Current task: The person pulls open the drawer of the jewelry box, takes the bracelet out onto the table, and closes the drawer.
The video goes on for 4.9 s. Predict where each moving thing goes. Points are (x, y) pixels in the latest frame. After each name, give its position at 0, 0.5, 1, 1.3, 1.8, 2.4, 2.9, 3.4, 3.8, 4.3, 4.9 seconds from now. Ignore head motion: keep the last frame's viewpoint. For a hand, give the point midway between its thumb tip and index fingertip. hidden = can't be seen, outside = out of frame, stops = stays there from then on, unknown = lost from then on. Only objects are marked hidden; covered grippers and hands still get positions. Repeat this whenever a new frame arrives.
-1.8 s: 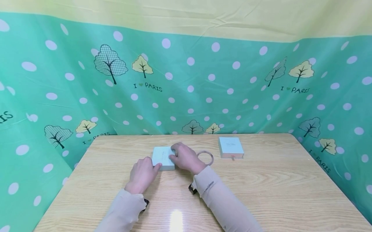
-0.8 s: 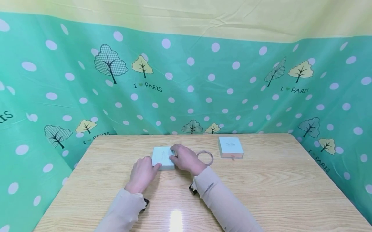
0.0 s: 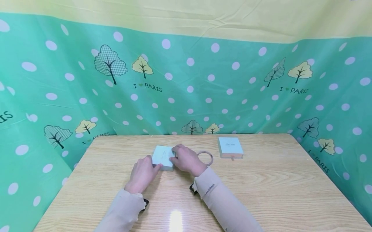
right hand: (169, 155) (170, 156) (171, 157) (171, 158) (172, 158) (172, 158) (172, 158) (172, 159) stops

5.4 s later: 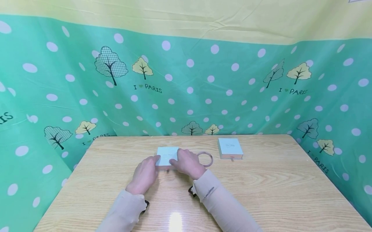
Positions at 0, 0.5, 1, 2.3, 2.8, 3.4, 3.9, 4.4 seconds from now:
left hand: (154, 163) (154, 162) (155, 163) (167, 160) (173, 156) (186, 156) (199, 157) (211, 157)
right hand: (172, 162) (172, 161) (172, 162) (183, 154) (192, 153) (204, 153) (215, 152) (227, 147)

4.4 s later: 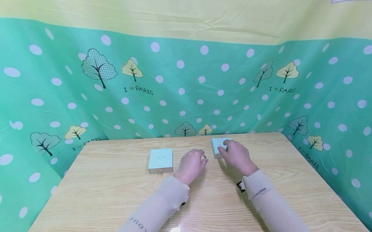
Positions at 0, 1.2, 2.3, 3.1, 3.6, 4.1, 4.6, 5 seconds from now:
left hand: (204, 158) (218, 150) (217, 152) (217, 153) (218, 155) (218, 156) stops
right hand: (219, 147) (229, 145) (229, 145) (228, 147) (230, 152) (232, 155) (232, 157) (231, 152)

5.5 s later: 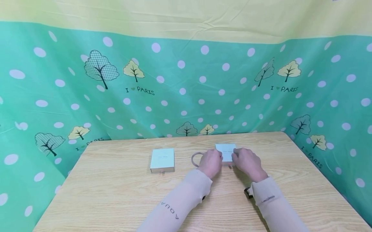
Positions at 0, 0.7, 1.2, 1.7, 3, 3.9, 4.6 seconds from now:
light blue jewelry box: (227, 155) (227, 157) (227, 158) (228, 158) (228, 160) (229, 164) (228, 167)
right hand: (233, 153) (234, 155) (234, 157) (234, 158) (234, 163) (234, 167) (234, 171)

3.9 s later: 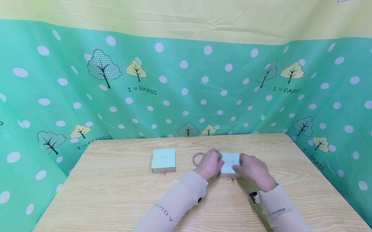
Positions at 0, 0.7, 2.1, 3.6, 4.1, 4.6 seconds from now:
light blue jewelry box: (230, 165) (230, 168) (229, 174) (226, 176) stops
left hand: (222, 163) (221, 163) (220, 168) (216, 171) (215, 173) (214, 173)
right hand: (236, 168) (236, 171) (234, 177) (232, 180) stops

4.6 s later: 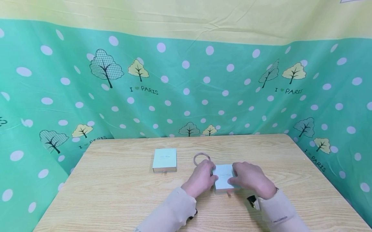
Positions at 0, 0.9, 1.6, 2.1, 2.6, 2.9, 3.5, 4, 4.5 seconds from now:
light blue jewelry box: (224, 178) (223, 179) (221, 180) (219, 180) (217, 181) (216, 181) (214, 181) (212, 182) (210, 182)
left hand: (215, 174) (213, 175) (211, 177) (209, 177) (207, 177) (205, 178) (203, 178) (202, 178) (200, 179)
right hand: (231, 182) (229, 183) (227, 184) (225, 184) (224, 186) (223, 187) (221, 188) (219, 187) (217, 187)

